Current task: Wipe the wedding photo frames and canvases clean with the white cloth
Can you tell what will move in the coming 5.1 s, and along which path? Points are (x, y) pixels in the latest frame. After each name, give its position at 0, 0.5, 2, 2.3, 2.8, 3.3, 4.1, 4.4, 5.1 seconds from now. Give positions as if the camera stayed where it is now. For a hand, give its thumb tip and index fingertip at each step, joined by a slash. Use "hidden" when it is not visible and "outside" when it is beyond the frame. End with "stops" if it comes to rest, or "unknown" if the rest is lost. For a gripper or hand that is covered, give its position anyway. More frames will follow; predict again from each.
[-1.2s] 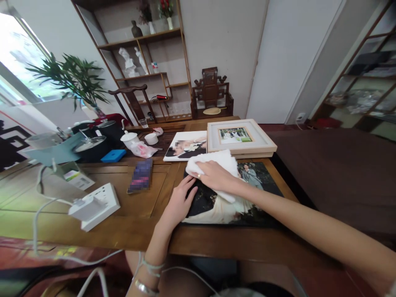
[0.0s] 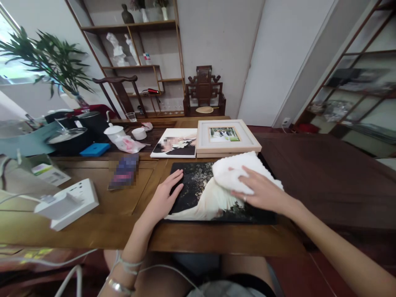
white cloth: (244, 176) (236, 217) (243, 182) (239, 218) (236, 174) (227, 181) (222, 196) (237, 165) (225, 166)
right hand: (234, 192)/(236, 190) (253, 251)/(232, 250) (251, 209)/(234, 206) (263, 255)/(235, 253) (235, 198)/(223, 193) (232, 203)/(216, 197) (223, 227)/(207, 218) (233, 180)/(221, 176) (226, 182)/(216, 180)

